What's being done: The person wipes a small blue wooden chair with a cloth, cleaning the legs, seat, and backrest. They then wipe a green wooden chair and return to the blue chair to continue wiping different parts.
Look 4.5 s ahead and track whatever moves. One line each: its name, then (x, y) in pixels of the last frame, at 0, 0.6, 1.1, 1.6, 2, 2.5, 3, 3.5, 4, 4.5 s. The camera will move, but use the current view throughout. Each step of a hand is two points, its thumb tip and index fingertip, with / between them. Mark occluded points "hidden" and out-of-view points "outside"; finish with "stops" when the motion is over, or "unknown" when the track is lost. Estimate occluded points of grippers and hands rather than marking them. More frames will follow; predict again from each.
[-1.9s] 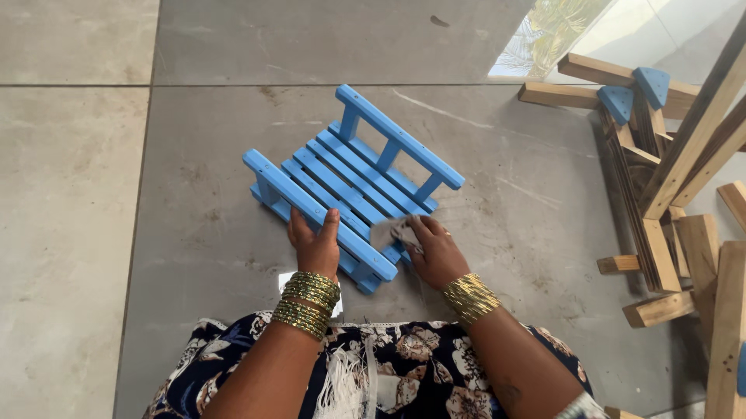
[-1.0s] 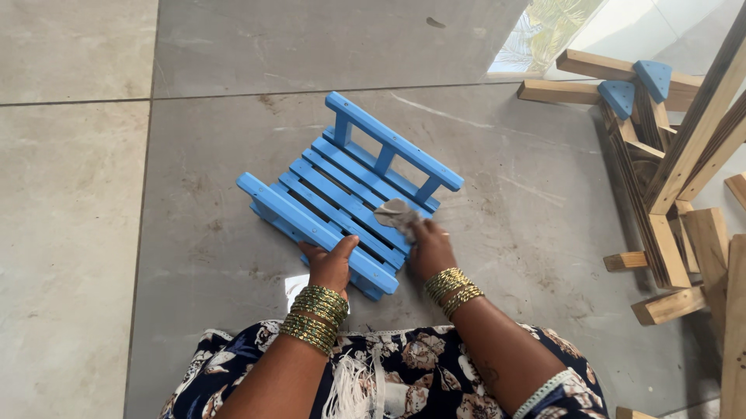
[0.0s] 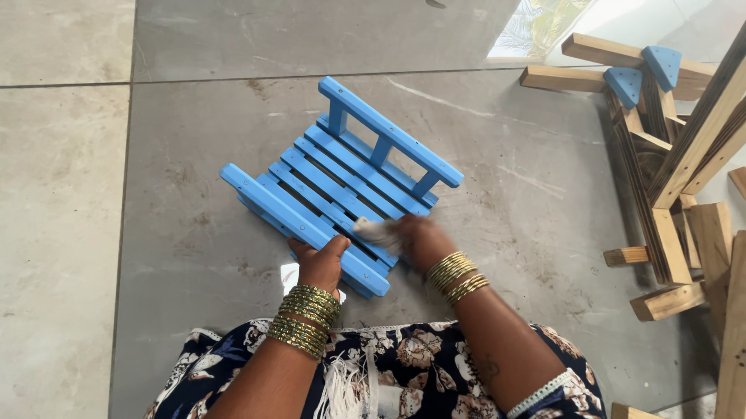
crumpled grey cloth: (378, 233) (438, 191) (424, 202) (416, 190) (387, 167) (379, 158) (372, 170) (366, 177) (313, 185) (334, 137)
left hand: (343, 242)/(299, 227) (346, 241)/(304, 224) (349, 244)/(299, 231) (351, 242)/(303, 229) (348, 245)/(302, 233) (348, 242)/(301, 229) (351, 244)/(305, 229) (350, 238)/(305, 226) (357, 245)/(309, 233) (360, 249)/(301, 254)
right hand: (404, 244)/(389, 230) (440, 193)/(447, 183) (424, 218)/(435, 186) (427, 211)/(422, 178) (407, 191)/(396, 171) (390, 163)/(393, 148) (392, 179)/(401, 156) (388, 185)/(386, 157) (333, 185)/(313, 166) (344, 148)/(349, 132)

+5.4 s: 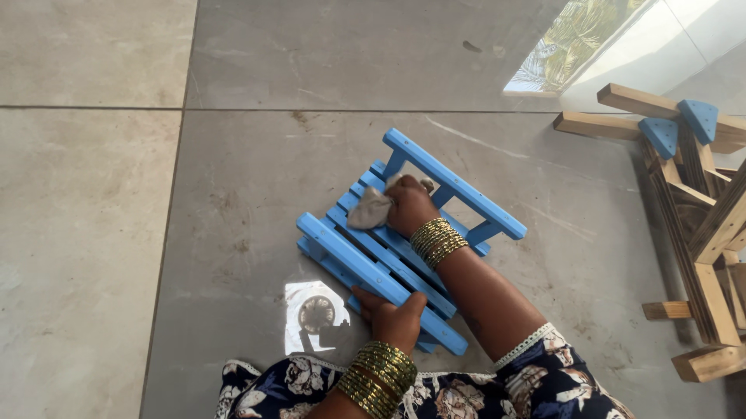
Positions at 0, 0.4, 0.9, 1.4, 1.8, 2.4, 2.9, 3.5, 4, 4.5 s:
blue slatted wooden cart-like chair: (400, 244) (403, 244) (406, 239) (401, 238) (404, 237) (410, 237) (410, 235) (417, 234) stops
crumpled grey cloth: (375, 205) (316, 233) (291, 234) (341, 209) (333, 228) (346, 218) (363, 255) (392, 234) (399, 236) (410, 273)
left hand: (422, 295)/(350, 292) (425, 296)/(352, 287) (388, 271)/(364, 280) (420, 291)/(355, 281) (418, 285)/(354, 274) (421, 286)/(360, 273) (430, 290)/(376, 274) (416, 259)/(386, 271) (405, 252)/(401, 258) (404, 256)/(398, 261)
right hand: (391, 206)/(383, 192) (324, 257)/(311, 221) (296, 251)/(290, 233) (352, 235)/(351, 230) (332, 254)/(337, 233) (345, 233)/(356, 223) (393, 263)/(378, 264) (428, 269)/(416, 264) (408, 278)/(408, 281) (407, 281)/(406, 276)

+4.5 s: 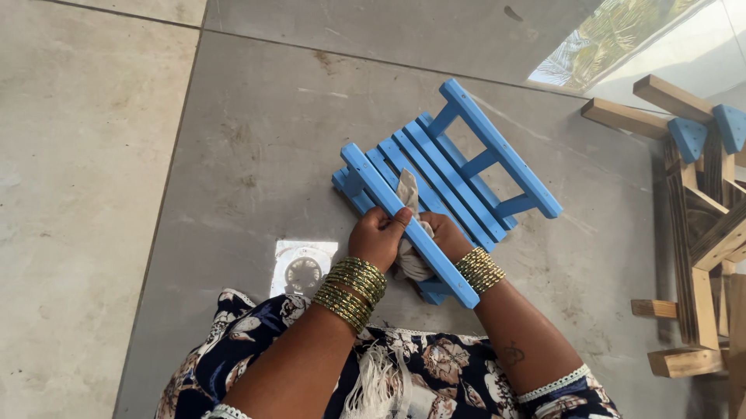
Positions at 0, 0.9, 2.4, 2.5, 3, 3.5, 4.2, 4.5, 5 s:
crumpled grey cloth: (410, 233) (411, 213) (460, 251) (483, 246) (476, 265) (453, 294) (433, 268) (445, 240) (458, 238)
left hand: (409, 211)/(402, 217) (403, 215)/(397, 225) (421, 233)/(397, 206) (424, 240)/(399, 213) (427, 240)/(404, 216) (432, 241)/(404, 219) (433, 255)/(419, 230) (434, 271)/(418, 233) (444, 281)/(428, 253)
right hand: (406, 240)/(405, 236) (421, 239)/(424, 238) (469, 258)/(467, 252) (502, 245)/(493, 239) (503, 265)/(496, 251) (443, 301)/(444, 288) (438, 253)/(439, 234) (427, 258)/(431, 235) (433, 289)/(426, 271)

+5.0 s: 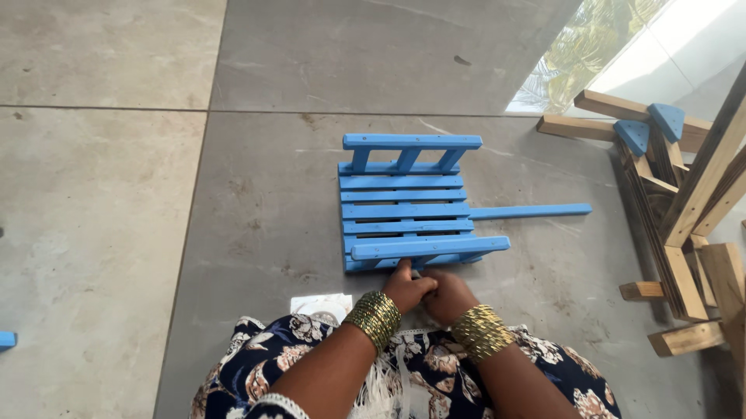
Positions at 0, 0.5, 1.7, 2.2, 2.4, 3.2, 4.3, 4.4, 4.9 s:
blue slatted wooden cart-like chair: (407, 211) (408, 207) (410, 209) (402, 222) (407, 222) (723, 327) outside outside hidden
crumpled grey cloth: (439, 240) (449, 233) (416, 241) (421, 264) (436, 272) outside outside outside (662, 390)
left hand: (435, 281)/(420, 262) (380, 249)/(352, 228) (357, 242)/(359, 240) (350, 233)/(352, 239) (371, 243)/(366, 242) (550, 327)/(530, 292) outside/(736, 386) outside/(713, 383) (517, 310)/(519, 280)
right hand: (427, 290)/(419, 276) (440, 258)/(430, 230) (407, 281)/(394, 253) (437, 288)/(421, 258) (445, 301)/(432, 271) outside outside outside (599, 333)/(604, 307)

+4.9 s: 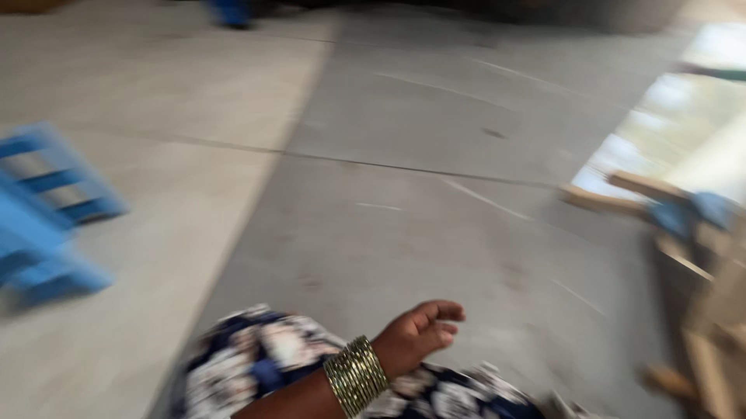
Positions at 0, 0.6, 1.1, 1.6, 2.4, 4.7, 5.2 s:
crumpled grey cloth: outside (344, 314) (166, 301) (177, 304) (281, 255) hidden (405, 300)
blue slatted wooden cart-like chair: (41, 221) (41, 221) (22, 222) (31, 228) (281, 220) (413, 246) (392, 248)
green slatted wooden cart-like chair: hidden outside outside outside outside outside (62, 241)
left hand: (444, 340)/(456, 315) (78, 278)/(57, 272) outside outside (208, 232)/(221, 223) (132, 215)/(123, 212) (172, 265)/(176, 257)
right hand: (545, 395)/(558, 370) (344, 310)/(346, 294) (174, 306)/(166, 283) (196, 311)/(177, 285) (284, 255)/(282, 219) (434, 300)/(424, 263) (410, 302)/(394, 265)

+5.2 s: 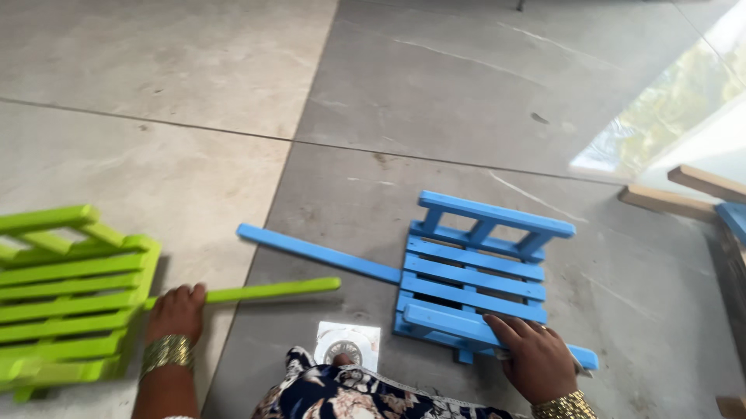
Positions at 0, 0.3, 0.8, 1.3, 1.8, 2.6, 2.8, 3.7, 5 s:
crumpled grey cloth: (504, 353) (565, 368) (530, 366) (578, 346) (564, 348) (553, 328) (528, 357) (535, 343) (502, 302)
green slatted wooden cart-like chair: (64, 303) (84, 309) (147, 367) stops
left hand: (197, 298)/(201, 287) (160, 311)/(160, 305) (336, 299)/(329, 268) outside outside (401, 300)/(417, 303) (387, 294)/(405, 293) (434, 320)/(430, 297) (439, 323)/(429, 299)
right hand: (507, 354)/(485, 309) (494, 354)/(474, 310) (536, 360)/(520, 320) (646, 354)/(648, 349) (616, 353)/(607, 348) (512, 315)/(512, 321) (464, 310)/(468, 316) (461, 335)/(462, 320) (521, 312)/(530, 290)

